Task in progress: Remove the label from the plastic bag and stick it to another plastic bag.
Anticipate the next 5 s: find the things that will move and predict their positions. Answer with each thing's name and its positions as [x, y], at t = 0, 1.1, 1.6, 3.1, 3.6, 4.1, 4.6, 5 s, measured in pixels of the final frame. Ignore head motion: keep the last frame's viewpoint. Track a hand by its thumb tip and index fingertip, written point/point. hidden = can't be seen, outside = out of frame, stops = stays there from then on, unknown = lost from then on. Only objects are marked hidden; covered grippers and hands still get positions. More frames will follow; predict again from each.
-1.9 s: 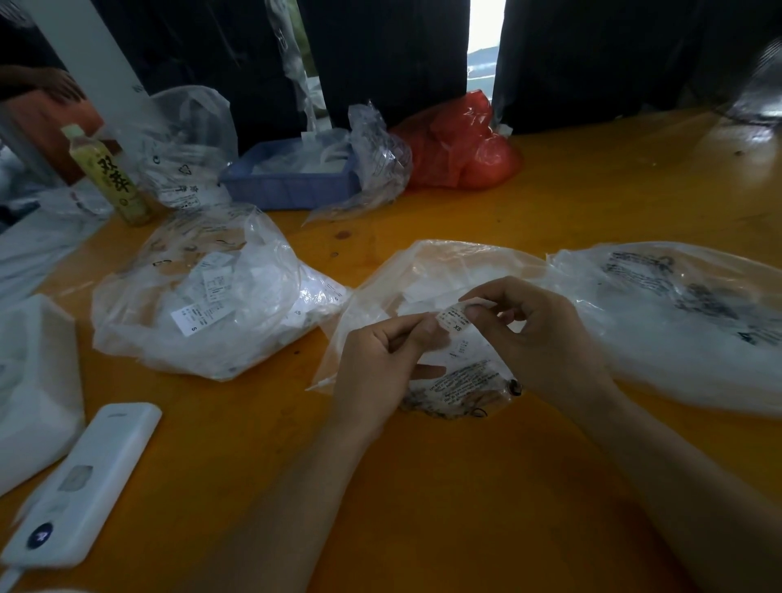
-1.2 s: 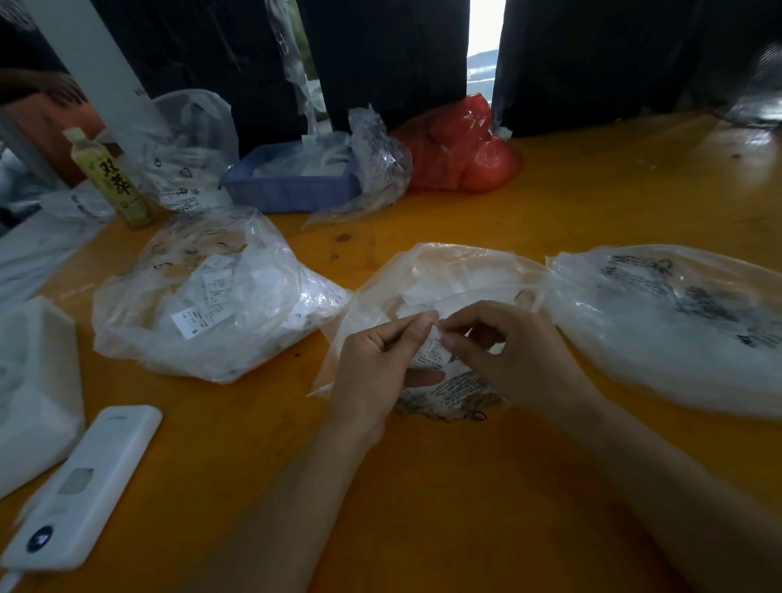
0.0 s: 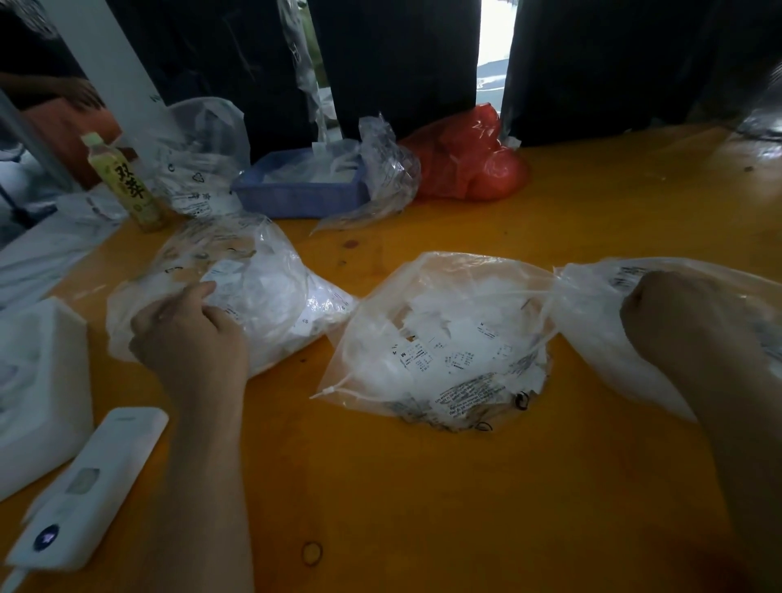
white printed label: hidden hidden hidden [453, 379] [504, 303] [482, 309] [468, 319] [464, 322]
small clear plastic sleeve: hidden [466, 340] [458, 341] [447, 363] [482, 314] [470, 319] [460, 322] [458, 326]
left hand: [201, 307]/[206, 282] [450, 326]/[446, 327] [452, 321]/[451, 313] [436, 322]/[446, 315] [439, 323]/[437, 319] [459, 336]/[462, 328] [459, 347]/[460, 331] [460, 353]/[461, 337]
right hand: [648, 296]/[655, 324] [485, 302]/[477, 286] [467, 327]/[467, 329] [446, 345]/[447, 354] [500, 296]/[499, 288] [492, 304]/[488, 293] [483, 314]/[475, 302] [481, 315]/[473, 303]

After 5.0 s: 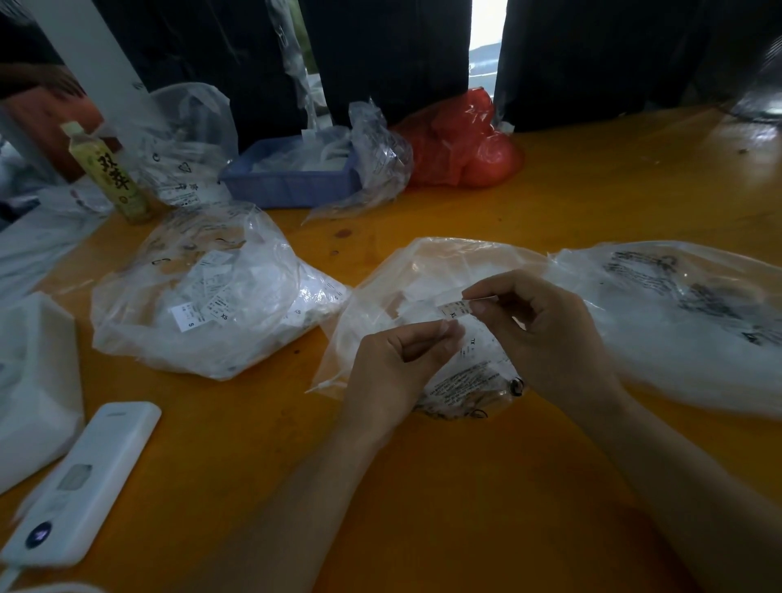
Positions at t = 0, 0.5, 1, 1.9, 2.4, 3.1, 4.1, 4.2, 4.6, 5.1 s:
white printed label: [458, 309] [458, 336] [445, 339] [288, 321] [195, 311] stops
small clear plastic sleeve: hidden hidden hidden hidden hidden [465, 335] [436, 312] [422, 320] [445, 320] [465, 323]
left hand: [454, 341]/[455, 324] [447, 332]/[448, 319] [442, 324]/[440, 301] [215, 300]/[202, 288] [324, 276]/[330, 260] [444, 320]/[448, 318] [418, 311]/[412, 305] [408, 304]/[397, 301] [421, 308]/[421, 305] [423, 315]/[422, 310]
right hand: [475, 302]/[467, 290] [474, 313]/[465, 281] [470, 315]/[462, 295] [629, 301]/[629, 322] [562, 240]/[561, 277] [476, 297]/[474, 333] [473, 296]/[466, 297] [468, 312]/[470, 300] [478, 312]/[484, 311] [490, 316]/[478, 275]

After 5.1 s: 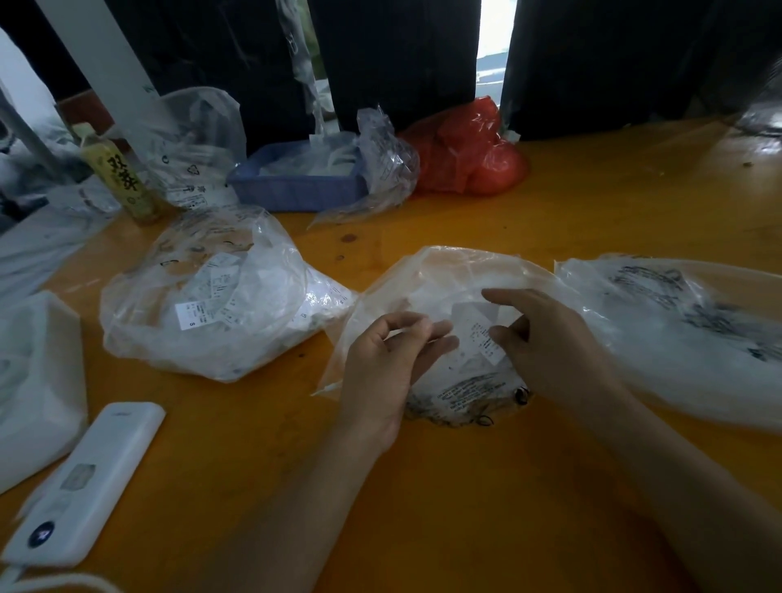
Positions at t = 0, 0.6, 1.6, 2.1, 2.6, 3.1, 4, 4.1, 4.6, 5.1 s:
white printed label: [486, 344] [478, 313] [479, 308] [471, 312] [460, 326] [455, 339] [442, 357] [441, 354] [448, 336] [205, 294]
small clear plastic sleeve: [470, 330] [459, 317] [457, 314] [455, 316] [464, 324] [463, 325] [449, 342] [448, 341] [461, 318] hidden
left hand: [429, 322]/[428, 316] [448, 328]/[438, 324] [457, 345]/[453, 328] [454, 345]/[448, 325] [453, 341]/[450, 326] [450, 335]/[445, 316] [443, 325]/[443, 308] [443, 324]/[441, 307] [435, 328]/[430, 303] [208, 296]/[200, 279]
right hand: [495, 324]/[485, 283] [499, 309]/[493, 265] [482, 312]/[485, 305] [482, 312]/[483, 305] [482, 323]/[477, 314] [475, 326]/[475, 299] [469, 327]/[459, 320] [464, 331]/[454, 320] [484, 310]/[474, 300] [653, 313]/[658, 330]

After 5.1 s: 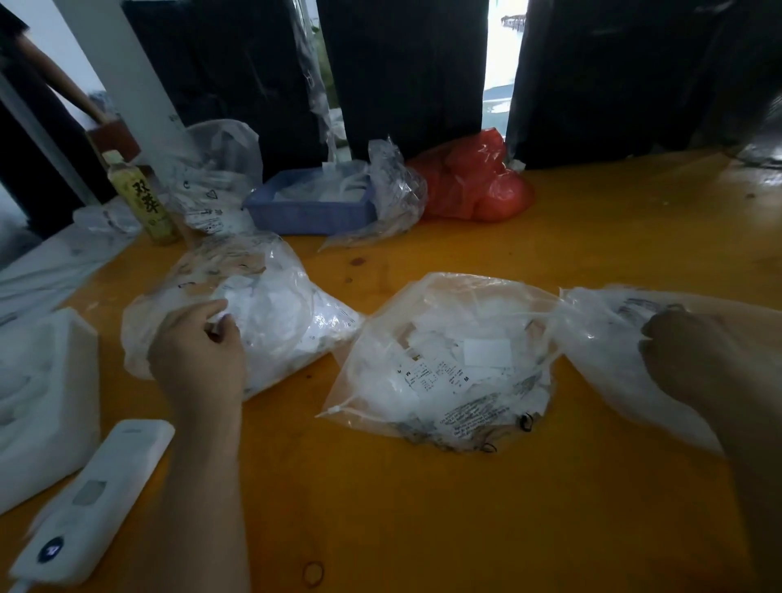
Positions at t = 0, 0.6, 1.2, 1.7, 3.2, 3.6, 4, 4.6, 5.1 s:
white printed label: [220, 315] [218, 322] [214, 334] stops
white printed label: hidden hidden hidden hidden [480, 328] [472, 336] [466, 344] [471, 339] [465, 350]
small clear plastic sleeve: hidden hidden [472, 347] [453, 357] [466, 334] [463, 341] [463, 346] [466, 342] [474, 344]
left hand: [223, 318]/[216, 301] [224, 301]/[226, 276] [458, 338]/[468, 334] [438, 340]/[443, 343] [454, 354]/[461, 344] [463, 367]/[465, 350] [463, 359]/[459, 343] [455, 366]/[451, 343] [443, 352]/[443, 345]
right hand: [656, 343]/[662, 359] [667, 328]/[662, 358] [494, 328]/[484, 357] [463, 352]/[464, 369] [496, 330]/[490, 330] [482, 337]/[480, 333] [485, 338]/[481, 332] [487, 336]/[486, 332] [483, 343]/[479, 340]

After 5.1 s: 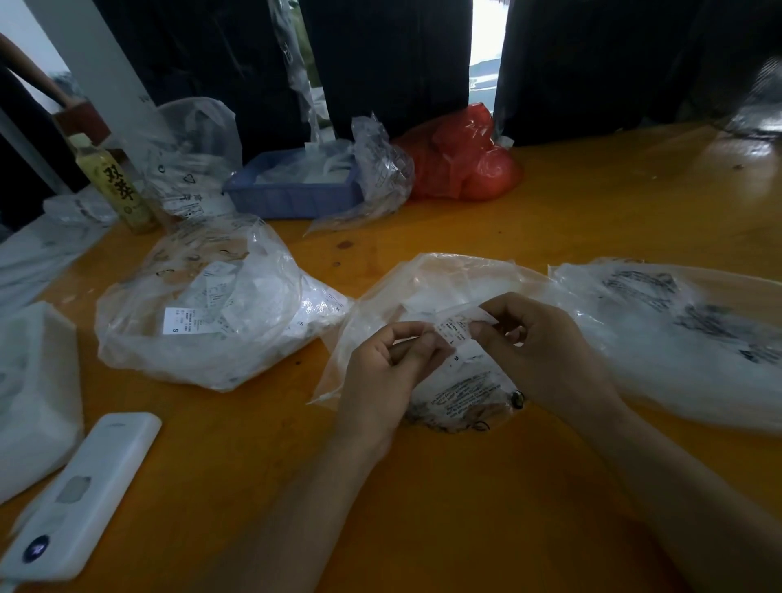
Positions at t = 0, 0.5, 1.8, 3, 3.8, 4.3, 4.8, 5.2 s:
white printed label: [456, 330] [455, 337] [438, 337] hidden [180, 326] stops
small clear plastic sleeve: hidden hidden hidden hidden [453, 342] [440, 345] stops
left hand: [433, 333]/[434, 326] [434, 335]/[438, 326] [434, 340]/[427, 313] [259, 287]/[266, 266] [448, 338]/[452, 332] [434, 330]/[442, 332] [412, 327]/[406, 315] [411, 322]/[420, 317]
right hand: [474, 323]/[470, 319] [474, 324]/[470, 321] [469, 324]/[472, 314] [633, 277]/[639, 306] [457, 333]/[453, 322] [454, 336]/[454, 338] [468, 338]/[475, 312] [470, 339]/[468, 330]

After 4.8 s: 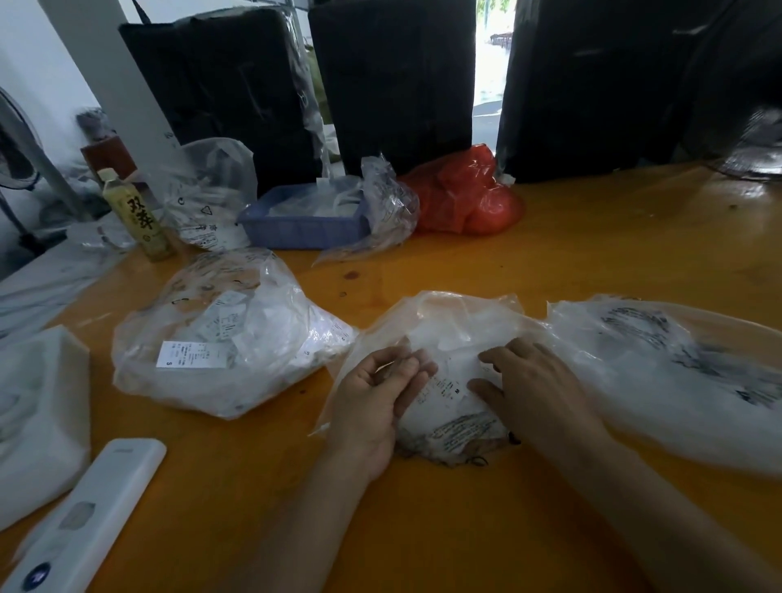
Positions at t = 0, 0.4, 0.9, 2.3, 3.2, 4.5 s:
white printed label: hidden hidden [470, 369] [490, 344] [460, 370] [437, 384]
small clear plastic sleeve: [437, 370] [440, 375] [457, 364] [463, 353] [454, 363] [444, 375]
left hand: [414, 361]/[409, 348] [413, 356]/[422, 351] [427, 361]/[423, 353] [431, 372]/[432, 358] [439, 372]/[438, 355] [433, 361]/[434, 347]
right hand: [469, 372]/[476, 347] [471, 373]/[469, 364] [487, 337]/[482, 359] [488, 346]/[487, 336] [472, 363]/[463, 351] [457, 376]/[450, 366]

